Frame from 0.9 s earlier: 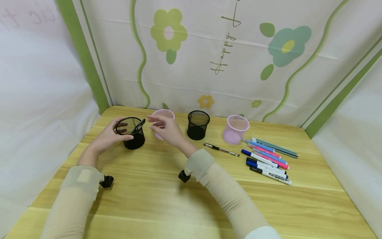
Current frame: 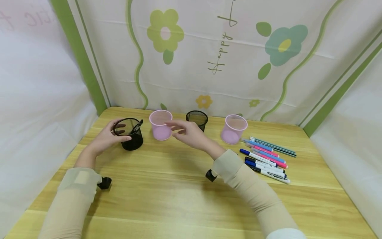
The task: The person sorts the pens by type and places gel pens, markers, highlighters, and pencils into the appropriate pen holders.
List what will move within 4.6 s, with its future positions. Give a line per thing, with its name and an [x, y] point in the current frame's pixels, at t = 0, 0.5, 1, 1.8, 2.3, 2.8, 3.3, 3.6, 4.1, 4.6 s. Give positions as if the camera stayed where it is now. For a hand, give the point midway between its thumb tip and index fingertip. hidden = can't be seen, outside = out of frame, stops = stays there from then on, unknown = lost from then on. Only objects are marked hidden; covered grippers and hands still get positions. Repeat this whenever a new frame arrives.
right hand: [168, 129] [181, 135] [195, 142] [214, 145] [217, 146] [217, 149] [218, 149] [219, 150] [219, 148] [219, 144]

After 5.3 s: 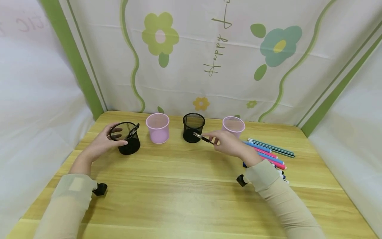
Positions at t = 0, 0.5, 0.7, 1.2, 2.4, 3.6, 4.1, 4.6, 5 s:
black gel pen: [208, 141] [192, 136] [186, 135] [173, 133] [147, 124] [136, 131] [132, 134] stops
right hand: [208, 141] [192, 136] [185, 133] [172, 132] [144, 124] [133, 127] [135, 129] [136, 131] [141, 130]

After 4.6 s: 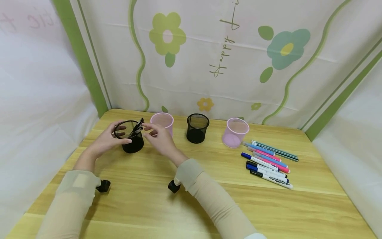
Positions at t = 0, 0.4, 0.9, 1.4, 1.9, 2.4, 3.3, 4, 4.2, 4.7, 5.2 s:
left hand: [124, 130] [124, 128] [123, 119] [125, 112] [140, 112] [158, 117] [167, 131] [159, 130] [158, 131] [154, 127] [158, 125]
right hand: [141, 130] [145, 129] [156, 129] [175, 128] [194, 129] [216, 132] [245, 152] [252, 156] [253, 157] [253, 158] [256, 159]

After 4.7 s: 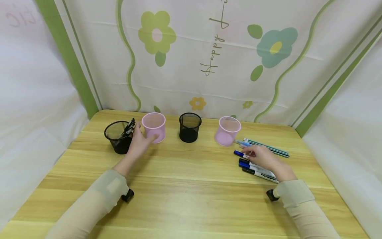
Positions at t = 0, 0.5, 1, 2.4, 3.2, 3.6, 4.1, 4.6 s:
white marker with blue cap: [249, 158] [249, 158] [251, 159] [253, 153] [247, 148] [239, 144] [227, 139] [213, 130]
right hand: [245, 156] [248, 157] [250, 156] [250, 149] [244, 147] [238, 145] [226, 137] [211, 128]

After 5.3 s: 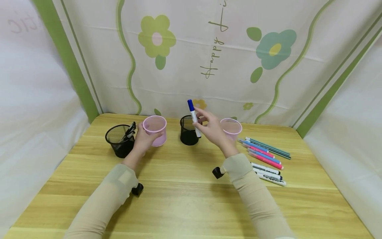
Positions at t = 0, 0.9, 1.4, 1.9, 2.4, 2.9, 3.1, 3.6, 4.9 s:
white marker with blue cap: [195, 118] [173, 111] [164, 121] [158, 127] stops
right hand: [193, 115] [172, 109] [165, 116] [168, 115] [168, 118] [179, 125] [186, 128] [206, 128] [247, 154]

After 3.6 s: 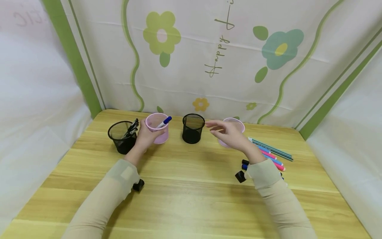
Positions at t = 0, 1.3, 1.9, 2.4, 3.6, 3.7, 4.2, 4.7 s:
white marker with black cap: [246, 162] [246, 162] [246, 162] [261, 166] [259, 160] [259, 159] [253, 154] [245, 149]
right hand: [209, 128] [250, 155] [256, 164] [256, 165] [256, 159] [255, 158] [248, 154] [239, 148]

